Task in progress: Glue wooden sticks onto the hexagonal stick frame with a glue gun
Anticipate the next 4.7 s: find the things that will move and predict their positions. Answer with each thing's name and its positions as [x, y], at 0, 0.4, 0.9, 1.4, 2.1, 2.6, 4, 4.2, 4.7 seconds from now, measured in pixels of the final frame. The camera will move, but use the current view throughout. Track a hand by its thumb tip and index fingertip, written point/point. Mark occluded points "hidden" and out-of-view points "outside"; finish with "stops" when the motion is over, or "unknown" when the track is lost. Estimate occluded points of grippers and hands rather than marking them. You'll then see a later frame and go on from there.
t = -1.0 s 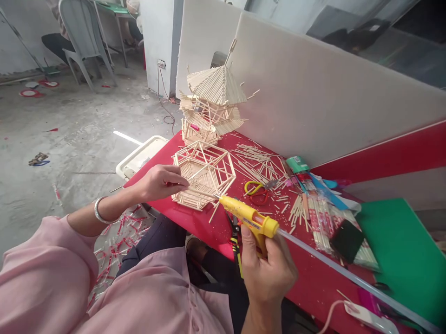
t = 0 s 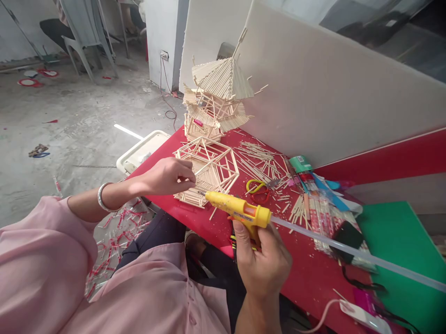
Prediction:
yellow hot glue gun: [240, 210] [221, 214] [218, 212] [217, 211] [218, 211] [218, 211] [229, 220] stops
left hand: [193, 181]/[192, 187] [193, 181]/[192, 185] [192, 180]/[192, 185] [192, 181]/[192, 186] [193, 182]/[192, 186] [192, 182]/[191, 187] [198, 189]/[194, 190] stops
right hand: [235, 221]/[242, 218] [214, 217]/[226, 205] [217, 208]/[227, 200] [219, 211]/[225, 198] [220, 210]/[225, 199] [220, 211]/[224, 200] [225, 218]/[236, 207] stops

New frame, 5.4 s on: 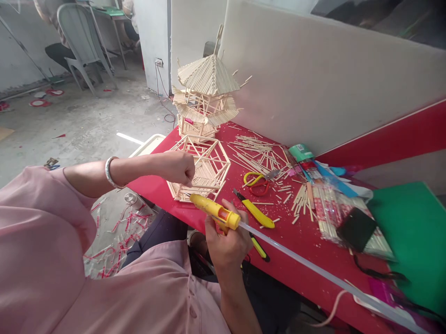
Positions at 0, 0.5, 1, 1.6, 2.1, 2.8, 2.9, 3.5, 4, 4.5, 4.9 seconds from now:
yellow hot glue gun: [217, 212] [257, 210] [257, 200] [257, 193] [255, 191] [256, 193] [257, 195] [256, 203] [263, 201] [267, 189] [264, 184]
left hand: [187, 183]/[180, 184] [186, 182]/[184, 185] [187, 183]/[192, 186] [186, 181]/[191, 185] [187, 181]/[190, 185] [187, 181]/[191, 185] [187, 181]/[190, 185] [181, 169]/[171, 178] [184, 192]/[182, 188] [194, 207]/[193, 193] [184, 197]/[187, 198]
right hand: [214, 211]/[223, 198] [247, 208]/[262, 202] [251, 205]/[263, 206] [256, 200]/[266, 197] [257, 199]/[267, 192] [258, 203]/[266, 198] [257, 204]/[264, 202] [250, 206]/[258, 210] [253, 208]/[263, 207] [255, 197]/[273, 202] [247, 193]/[273, 197]

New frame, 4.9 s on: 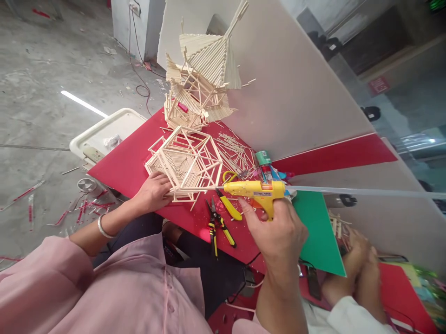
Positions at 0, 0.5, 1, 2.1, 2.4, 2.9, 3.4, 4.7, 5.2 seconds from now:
yellow hot glue gun: [256, 192] [259, 197] [263, 213] [257, 217] [257, 217] [256, 217] [257, 217] [250, 205] [244, 199]
hexagonal wooden stick frame: [185, 164] [183, 167] [189, 174] [197, 176] [198, 177] [199, 176] [197, 175] [182, 165] [176, 165]
left hand: [168, 194]/[171, 195] [176, 200]/[176, 201] [181, 203]/[182, 204] [189, 203]/[186, 208] [192, 203]/[187, 207] [193, 204]/[188, 208] [190, 203]/[187, 208] [174, 197]/[177, 198] [172, 196]/[172, 199]
right hand: [241, 199]/[261, 204] [249, 202]/[268, 205] [264, 220]/[275, 226] [269, 225]/[270, 224] [269, 225]/[270, 226] [268, 225]/[268, 223] [269, 227]/[269, 225] [252, 212]/[252, 214] [243, 206]/[243, 208]

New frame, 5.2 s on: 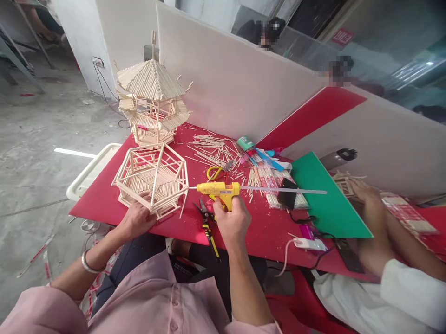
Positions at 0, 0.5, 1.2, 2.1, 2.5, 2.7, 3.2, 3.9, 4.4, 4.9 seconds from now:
yellow hot glue gun: [220, 191] [228, 170] [233, 171] [234, 177] [211, 184] [190, 184] [179, 184] [181, 186] [182, 184] [185, 187]
hexagonal wooden stick frame: [151, 181] [157, 181] [161, 190] [156, 193] [139, 182] [137, 180] [136, 183] [138, 185] [139, 184] [136, 176]
left hand: [155, 211]/[157, 214] [161, 218]/[158, 202] [163, 231]/[157, 206] [165, 234]/[161, 216] [158, 214]/[156, 209] [158, 211]/[156, 209] [158, 212]/[155, 211] [159, 213]/[157, 211] [160, 213]/[156, 212] [154, 208]/[151, 211]
right hand: [221, 199]/[224, 201] [229, 179]/[234, 176] [235, 181]/[241, 176] [228, 181]/[240, 182] [205, 189]/[218, 190] [189, 192]/[199, 188] [185, 190]/[190, 188] [186, 191]/[192, 194] [188, 190]/[193, 192] [193, 193]/[197, 191]

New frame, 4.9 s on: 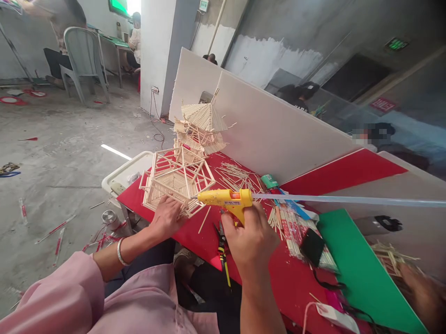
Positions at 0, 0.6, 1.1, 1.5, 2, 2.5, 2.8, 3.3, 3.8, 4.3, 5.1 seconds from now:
yellow hot glue gun: [227, 200] [227, 202] [227, 204] [230, 203] [229, 205] [230, 205] [230, 209] [236, 225] [246, 233] [230, 235] [222, 221]
hexagonal wooden stick frame: [178, 182] [177, 181] [178, 184] [179, 184] [181, 186] [182, 186] [180, 186] [183, 191] stops
left hand: [182, 214]/[180, 215] [180, 214]/[180, 215] [181, 215]/[182, 215] [182, 215]/[182, 216] [185, 217]/[182, 217] [187, 216]/[184, 217] [188, 214]/[185, 216] [192, 217]/[192, 220] [163, 228]/[163, 230] [161, 214]/[158, 210] [168, 205]/[168, 207]
right hand: [234, 207]/[237, 207] [234, 208]/[237, 205] [234, 208]/[238, 208] [235, 208]/[240, 208] [234, 207]/[240, 210] [232, 209]/[239, 211] [232, 214]/[237, 213] [229, 226]/[238, 230] [224, 235]/[239, 248] [207, 245]/[225, 255] [208, 234]/[223, 233]

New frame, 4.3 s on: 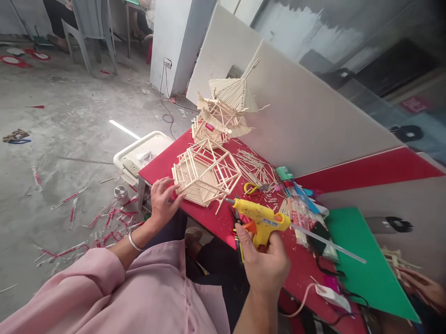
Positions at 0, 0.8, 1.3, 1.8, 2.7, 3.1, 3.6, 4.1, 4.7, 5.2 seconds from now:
yellow hot glue gun: [262, 218] [260, 203] [287, 195] [308, 167] [304, 163] [308, 163] [324, 167] [316, 169] [321, 173] [294, 188]
hexagonal wooden stick frame: [206, 173] [204, 173] [209, 172] [217, 180] [217, 185] [218, 186] [222, 190] [223, 191] [234, 192] [236, 183]
left hand: [182, 193]/[179, 189] [189, 184]/[189, 187] [199, 168]/[190, 179] [218, 166]/[203, 176] [218, 171]/[203, 183] [220, 172]/[204, 182] [220, 176]/[204, 187] [221, 178]/[204, 187] [217, 183]/[202, 195] [207, 187]/[195, 206]
right hand: [238, 225]/[252, 236] [248, 214]/[256, 215] [283, 210]/[287, 204] [302, 187]/[324, 172] [323, 186]/[324, 167] [328, 188]/[327, 171] [334, 192]/[341, 173] [328, 195]/[330, 176] [325, 199]/[336, 180] [310, 216]/[321, 194]

